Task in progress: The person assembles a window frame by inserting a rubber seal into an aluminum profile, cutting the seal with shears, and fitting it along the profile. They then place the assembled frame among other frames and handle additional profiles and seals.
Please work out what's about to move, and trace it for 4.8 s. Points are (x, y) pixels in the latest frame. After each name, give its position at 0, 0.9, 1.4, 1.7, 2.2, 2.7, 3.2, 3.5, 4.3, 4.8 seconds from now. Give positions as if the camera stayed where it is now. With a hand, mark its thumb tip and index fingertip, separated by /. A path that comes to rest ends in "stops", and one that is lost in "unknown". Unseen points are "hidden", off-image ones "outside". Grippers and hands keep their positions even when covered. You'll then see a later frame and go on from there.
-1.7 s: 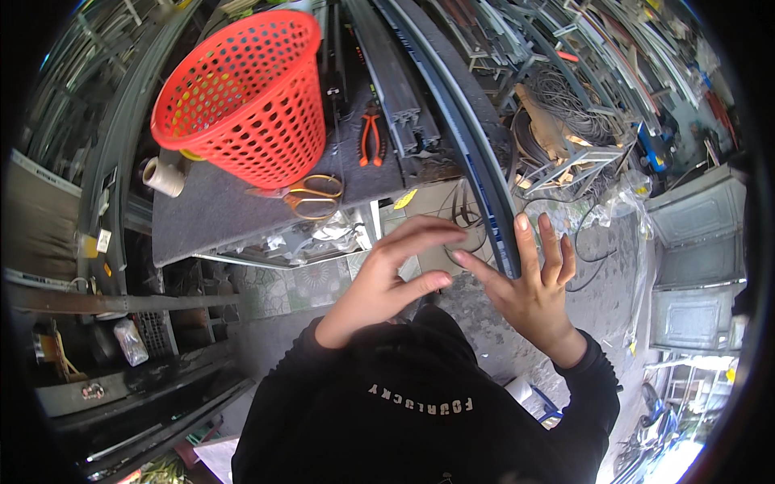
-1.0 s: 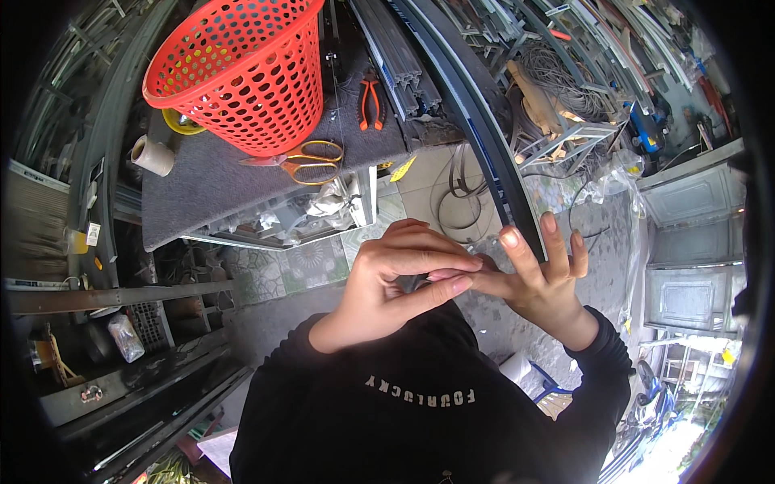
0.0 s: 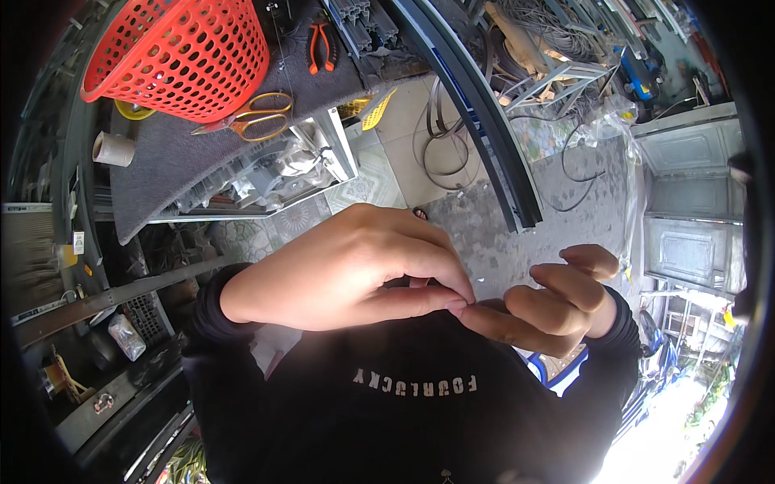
long aluminum profile bundle with blue labels: (431, 34) (431, 34) (431, 34) (431, 34) outside outside outside stops
roll of clear stretch film: (114, 149) (114, 149) (114, 149) (114, 149) (114, 149) (118, 148) (342, 180) (498, 206) (459, 193) (448, 205)
left hand: (442, 305)/(458, 296) (449, 296)/(454, 285) (440, 292)/(451, 288) (434, 292)/(445, 283) (347, 230)/(336, 224) (113, 133)/(88, 150) (330, 202)/(275, 143) (483, 235)/(492, 165) (570, 168)/(575, 165) (468, 171)/(520, 160)
right hand: (463, 306)/(460, 314) (468, 301)/(464, 307) (461, 302)/(454, 307) (457, 299)/(451, 305) (454, 256)/(441, 231) (456, 219)/(462, 210) (393, 234)/(405, 181) (489, 243)/(503, 226) (442, 213)/(461, 208) (479, 214)/(473, 205)

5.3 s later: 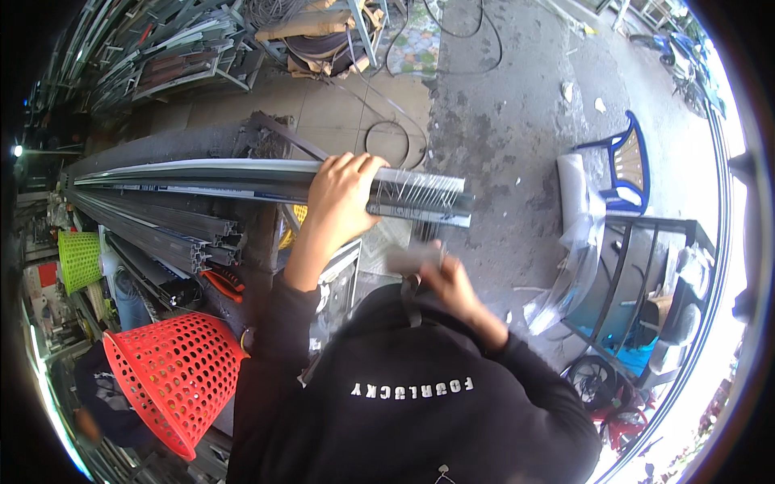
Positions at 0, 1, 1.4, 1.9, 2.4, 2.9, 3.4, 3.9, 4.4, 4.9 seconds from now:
long aluminum profile bundle with blue labels: (206, 178) (203, 176) (215, 171) (178, 188) (143, 215) (123, 211) (102, 269) (199, 252) (189, 127) outside
roll of clear stretch film: (413, 259) (396, 241) (395, 250) (470, 259) (464, 291) (236, 443) (236, 429) stops
left hand: (377, 208)/(383, 168) (370, 237)/(392, 159) (435, 224)/(412, 167) (422, 200)/(416, 169) (460, 329)/(446, 252) (239, 423)/(225, 429) (265, 430)/(251, 422) (241, 198)/(265, 178) (389, 189)/(378, 184) (474, 183)/(442, 168)
right hand: (424, 263)/(422, 249) (393, 253)/(405, 223) (399, 211)/(408, 206) (473, 231)/(477, 235) (504, 268)/(493, 272) (411, 192)/(394, 133) (581, 242)/(576, 170) (646, 298)/(657, 271) (510, 213)/(508, 182) (426, 119)/(370, 97)

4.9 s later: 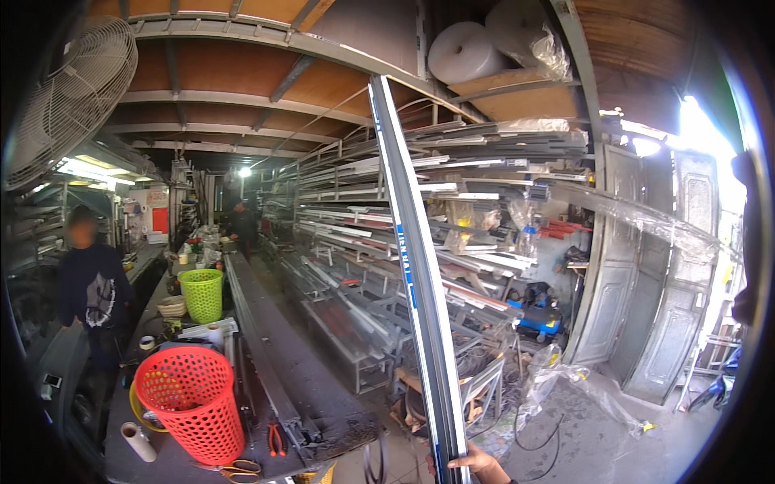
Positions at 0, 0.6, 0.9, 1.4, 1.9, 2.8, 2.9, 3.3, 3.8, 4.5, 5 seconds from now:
long aluminum profile bundle with blue labels: (426, 315) (603, 343) (491, 390) hidden hidden hidden hidden hidden hidden hidden hidden
right hand: (449, 463)/(432, 444) outside/(547, 441) unknown

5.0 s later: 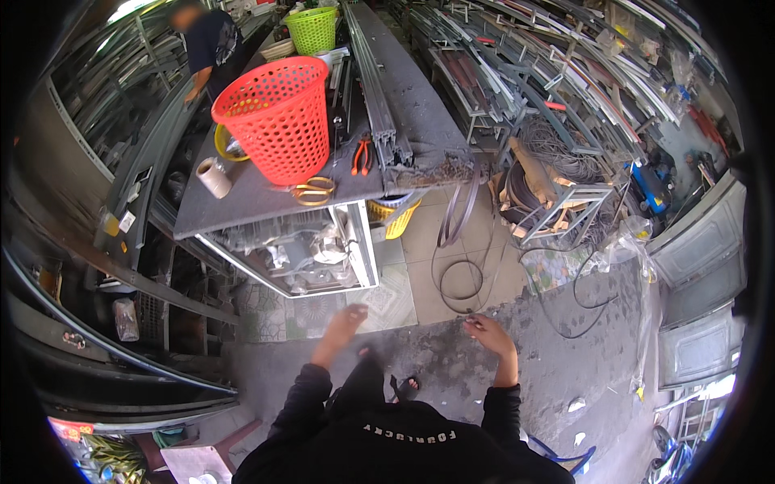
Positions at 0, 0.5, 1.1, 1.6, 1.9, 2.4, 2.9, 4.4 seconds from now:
left hand: (363, 318)/(362, 310) (445, 238)/(437, 256) (492, 383)/(478, 380) outside outside unknown
right hand: (463, 326)/(467, 319) (430, 250)/(434, 251) (451, 457)/(446, 466) outside unknown

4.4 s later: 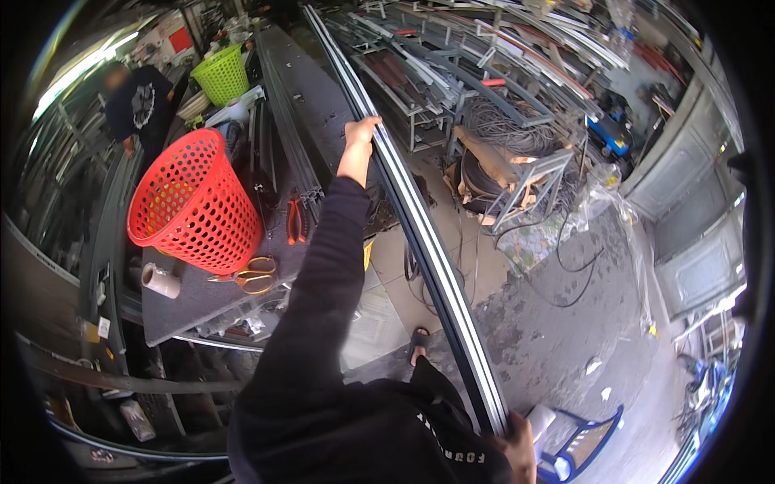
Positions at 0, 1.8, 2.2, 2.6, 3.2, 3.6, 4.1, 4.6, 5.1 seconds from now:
long black and silver aluminum profile bundle: (378, 139) (341, 136) (318, 117) stops
stack of gray aluminum profiles: (285, 115) (285, 115) (307, 117) (306, 123) (308, 88) (322, 93) (316, 96) (306, 102) (310, 101)
left hand: (377, 119)/(375, 123) (403, 236)/(400, 200) (309, 183)/(278, 174) (280, 189)/(282, 193) (301, 190)/(290, 188) (303, 197)/(285, 187) (298, 202)/(279, 194) (290, 208)/(269, 201) (294, 206)/(272, 199)
right hand: (484, 432)/(494, 420) (350, 158)/(365, 156) (412, 157)/(403, 159) (362, 181)/(358, 180) (311, 177)/(316, 165) (345, 185)/(348, 175) (344, 187)/(346, 179) (344, 188)/(344, 183) (347, 183)/(351, 171)

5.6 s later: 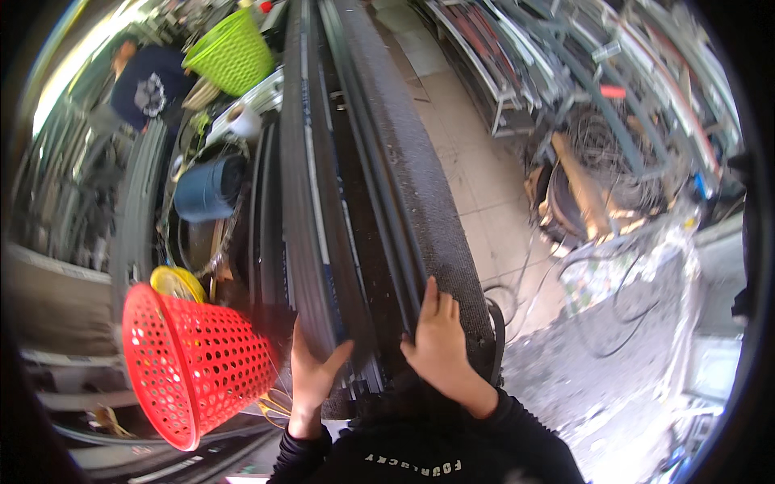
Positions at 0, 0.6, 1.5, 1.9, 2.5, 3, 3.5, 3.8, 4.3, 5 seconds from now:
long black and silver aluminum profile bundle: (369, 139) (375, 170) (394, 146) (392, 144) (367, 164) (371, 183) stops
stack of gray aluminum profiles: (309, 169) (329, 192) (324, 181) (324, 177) (323, 178) (305, 182) (289, 176) (290, 176) stops
left hand: (348, 343)/(308, 310) (364, 340)/(311, 300) (361, 340)/(312, 300) (362, 338)/(313, 299) (357, 338)/(307, 295) (327, 339)/(287, 295) (298, 347)/(283, 300) (301, 349)/(286, 303) (304, 349)/(292, 306) (299, 320)/(300, 298)
right hand: (409, 334)/(437, 280) (426, 304)/(446, 276) (472, 277)/(469, 268) (471, 274)/(470, 266) (435, 288)/(442, 282) (358, 346)/(375, 308) (321, 341)/(333, 306) (316, 343)/(324, 312) (313, 346)/(324, 311) (327, 282)/(329, 291)

